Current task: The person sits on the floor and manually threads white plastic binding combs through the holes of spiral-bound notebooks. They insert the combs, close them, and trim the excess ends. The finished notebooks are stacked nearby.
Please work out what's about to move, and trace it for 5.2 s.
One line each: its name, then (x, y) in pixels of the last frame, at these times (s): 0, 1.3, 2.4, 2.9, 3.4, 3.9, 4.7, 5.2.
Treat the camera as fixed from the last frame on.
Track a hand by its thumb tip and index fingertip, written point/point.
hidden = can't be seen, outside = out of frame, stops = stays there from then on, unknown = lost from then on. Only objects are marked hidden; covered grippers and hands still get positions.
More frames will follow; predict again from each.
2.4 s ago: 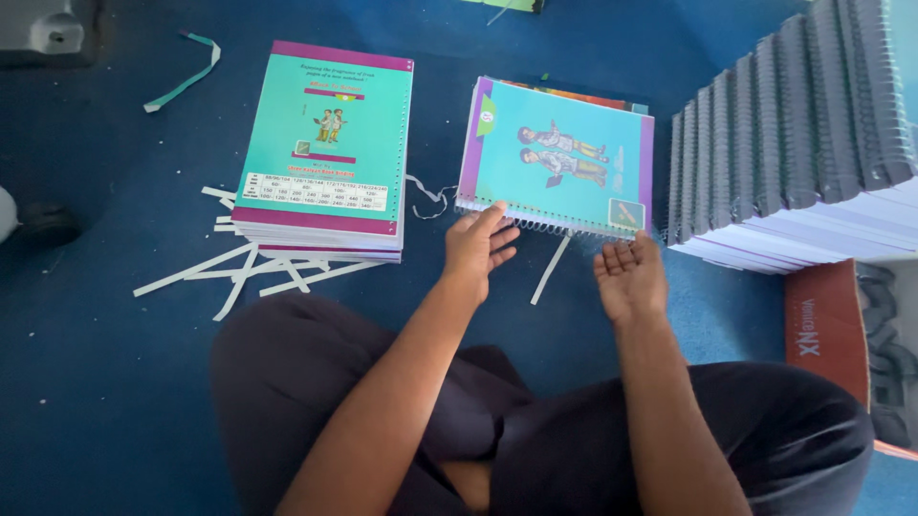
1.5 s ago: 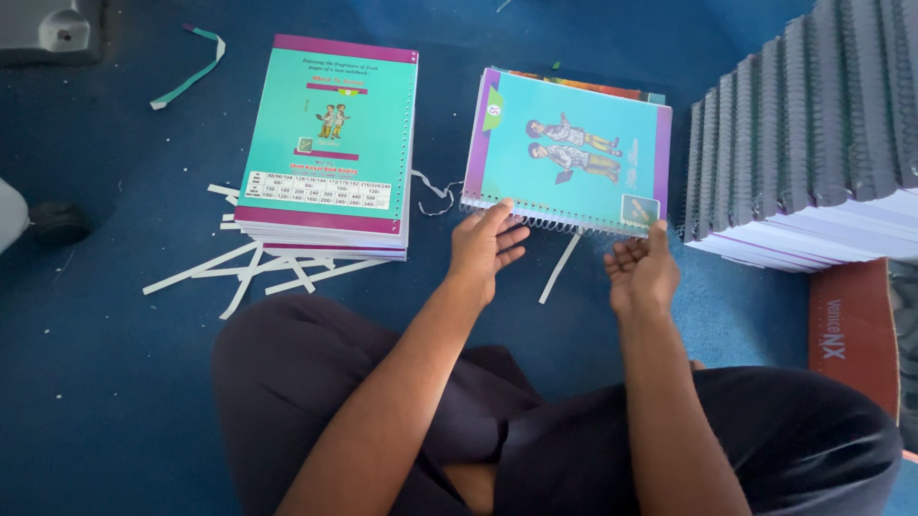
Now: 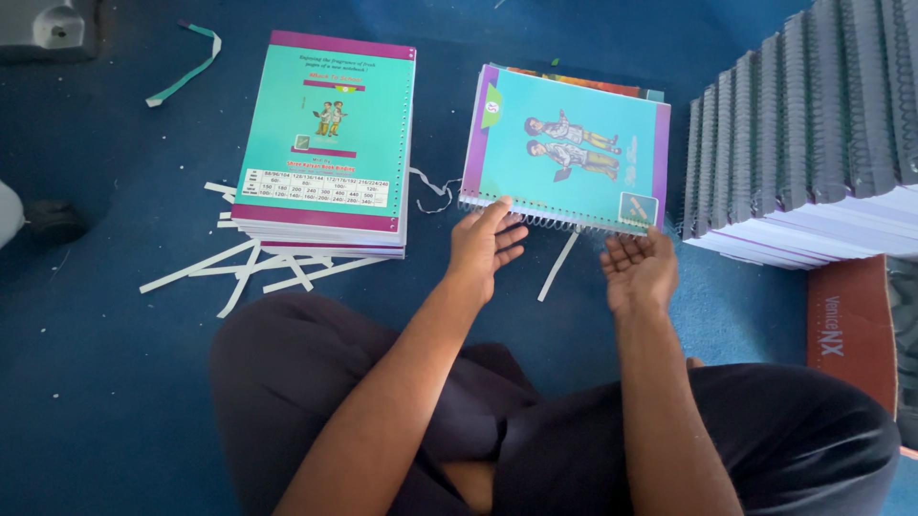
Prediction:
left hand: (506, 202)/(507, 208) (485, 195)/(488, 202) (509, 193)/(505, 207) (496, 204)/(500, 202) (513, 202)/(509, 204) (524, 205)/(521, 217) (523, 206)/(519, 210) (526, 213)/(522, 215)
right hand: (655, 228)/(637, 235) (665, 217)/(635, 224) (563, 225)/(568, 213) (570, 214)/(569, 222) (582, 219)/(582, 218) (603, 221)/(589, 218) (636, 221)/(612, 225) (618, 224)/(603, 219)

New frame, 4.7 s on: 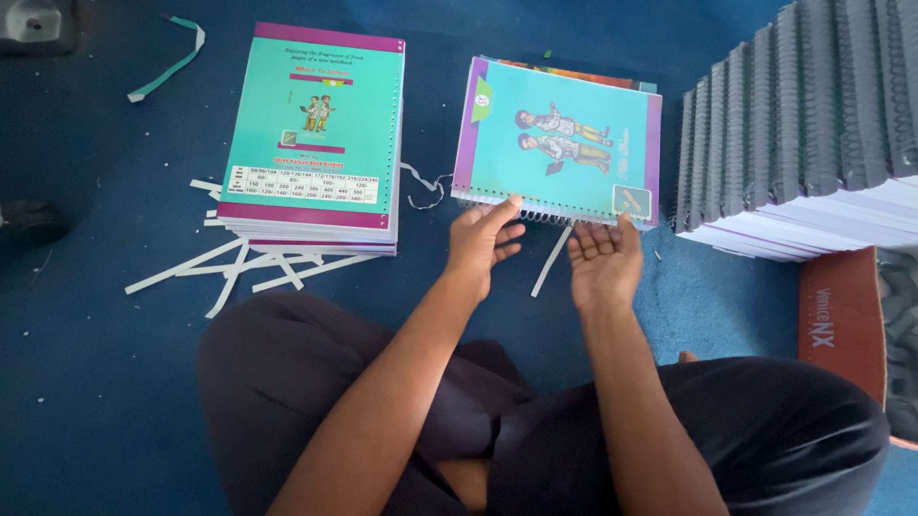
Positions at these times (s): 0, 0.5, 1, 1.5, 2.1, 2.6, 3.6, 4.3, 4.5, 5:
left hand: (515, 201)/(511, 206) (518, 208)/(514, 210) (507, 200)/(507, 199) (513, 200)/(504, 202) (506, 195)/(501, 200) (503, 202)/(500, 200) (509, 196)/(505, 194) (501, 198)/(492, 192) (504, 197)/(497, 190) (466, 177)/(481, 183)
right hand: (628, 215)/(604, 220) (610, 219)/(595, 214) (599, 209)/(586, 216) (586, 215)/(581, 213) (590, 213)/(583, 210) (618, 212)/(595, 215) (663, 212)/(624, 224) (649, 216)/(630, 212) (646, 210)/(626, 224) (666, 215)/(635, 220)

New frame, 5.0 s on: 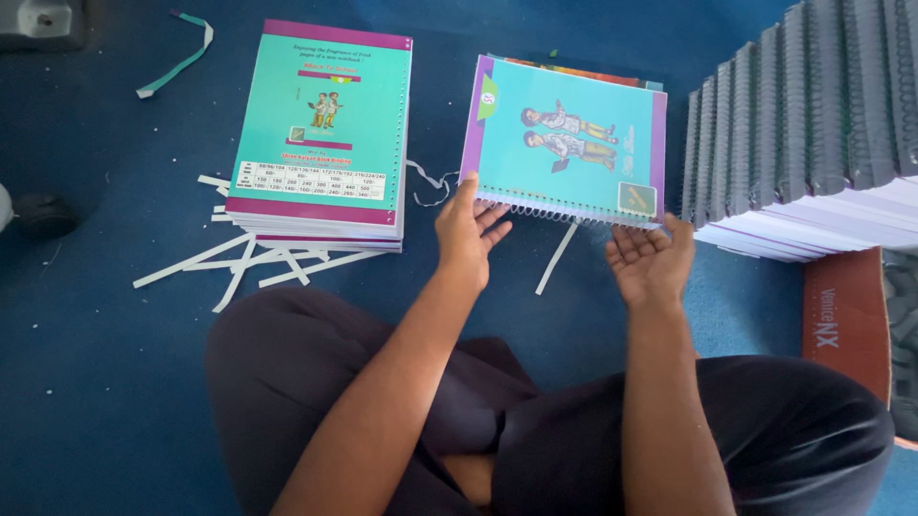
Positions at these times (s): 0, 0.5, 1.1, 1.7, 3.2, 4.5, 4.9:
teal and purple spiral notebook: (564, 140) (566, 141) (568, 145) (578, 139) (545, 193) (512, 169) (513, 164)
left hand: (471, 177)/(485, 183) (472, 178)/(483, 184) (463, 169)/(473, 162) (487, 166)/(481, 126) (462, 179)/(445, 125) (628, 179)/(629, 169) (637, 179)/(637, 154)
right hand: (670, 215)/(638, 220) (662, 213)/(634, 235) (686, 192)/(665, 195) (684, 204)/(695, 173) (628, 198)/(646, 168) (608, 197)/(613, 174) (609, 194)/(607, 170)

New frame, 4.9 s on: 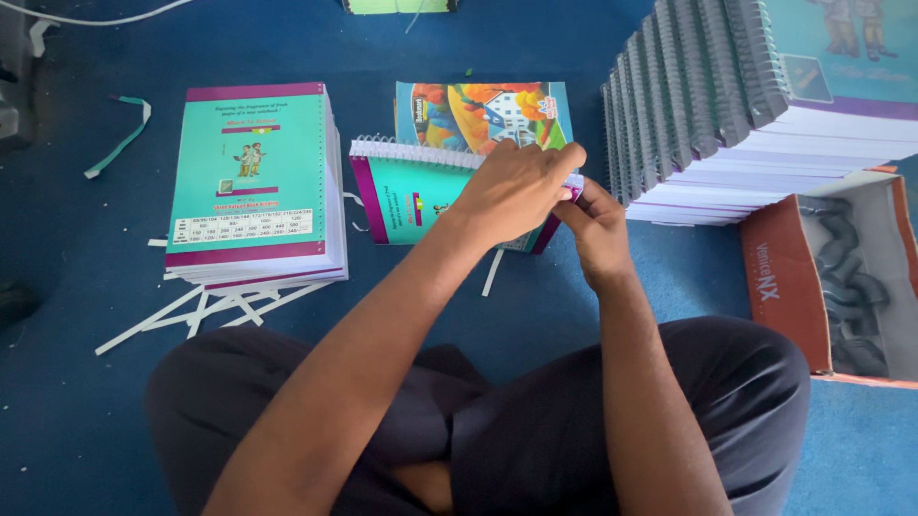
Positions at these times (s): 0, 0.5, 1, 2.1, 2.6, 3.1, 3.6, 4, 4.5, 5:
left hand: (571, 187)/(565, 165) (563, 187)/(572, 161) (561, 180)/(556, 174) (569, 187)/(569, 166) (562, 186)/(565, 171) (563, 194)/(570, 189) (568, 188)/(573, 181) (564, 193)/(573, 186) (571, 181)/(570, 181) (565, 183)/(582, 164)
right hand: (554, 204)/(549, 182) (557, 204)/(564, 171) (576, 197)/(576, 182) (589, 190)/(578, 181) (579, 189)/(570, 183) (583, 185)/(572, 180) (588, 182)/(575, 173) (586, 182)/(573, 170) (591, 176)/(575, 169) (591, 175)/(583, 175)

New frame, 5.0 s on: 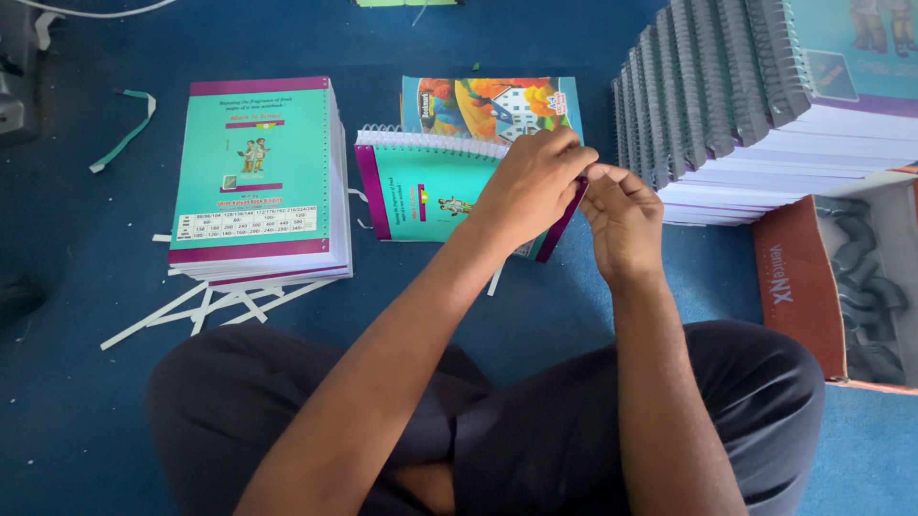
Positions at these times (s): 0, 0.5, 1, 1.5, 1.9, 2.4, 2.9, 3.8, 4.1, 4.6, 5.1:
teal and purple spiral notebook: (465, 191) (467, 190) (468, 196) (478, 196) (486, 195) (495, 196) (492, 197) (493, 200) (492, 197) (472, 197) (442, 202)
left hand: (574, 180)/(591, 160) (575, 181)/(588, 162) (567, 187)/(585, 157) (485, 172)/(496, 111) (392, 181)/(349, 123) (411, 186)/(397, 159) (410, 190)/(397, 165) (413, 194)/(398, 173) (404, 199)/(368, 181) (482, 152)/(425, 169) (417, 143)/(390, 173)
right hand: (599, 171)/(591, 171) (607, 167)/(596, 162) (578, 200)/(576, 167) (572, 197)/(579, 174) (567, 202)/(576, 183) (572, 195)/(580, 180) (555, 200)/(562, 182) (553, 211)/(566, 184) (553, 211)/(561, 188) (532, 218)/(538, 189) (491, 236)/(500, 222)

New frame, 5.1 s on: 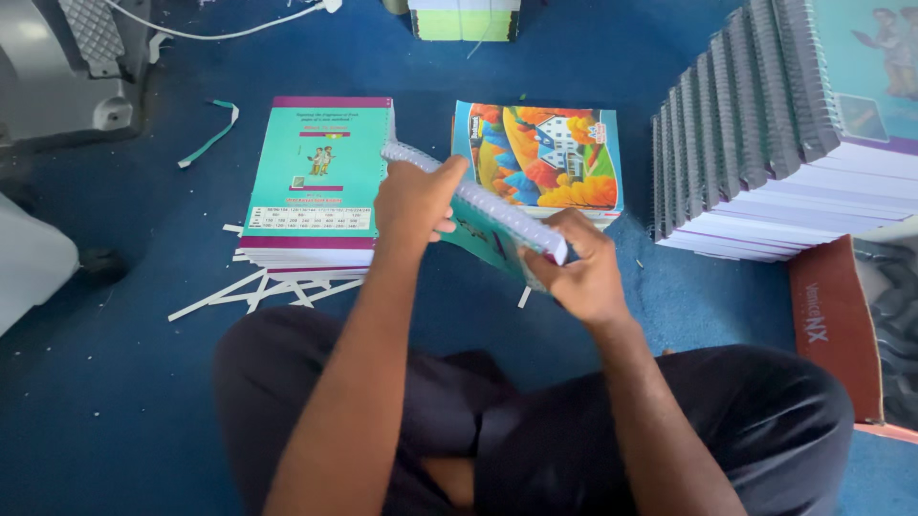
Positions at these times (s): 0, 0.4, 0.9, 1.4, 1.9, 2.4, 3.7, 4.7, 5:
teal and purple spiral notebook: (480, 218) (457, 217) (430, 177) (490, 186) (518, 215) (524, 222) (539, 225) (526, 212) (521, 210)
left hand: (463, 162)/(434, 189) (450, 164)/(430, 191) (453, 141)/(410, 105) (506, 175)/(562, 106) (545, 193)/(590, 188) (497, 202)/(526, 154) (466, 222)/(454, 202) (426, 207)/(413, 167) (562, 205)/(580, 160)
right hand: (525, 252)/(535, 240) (494, 273)/(510, 262) (462, 322)/(484, 234) (556, 222)/(621, 165) (575, 220)/(607, 189) (582, 225)/(602, 209) (594, 225)/(604, 213) (602, 224)/(608, 210) (595, 224)/(597, 203)

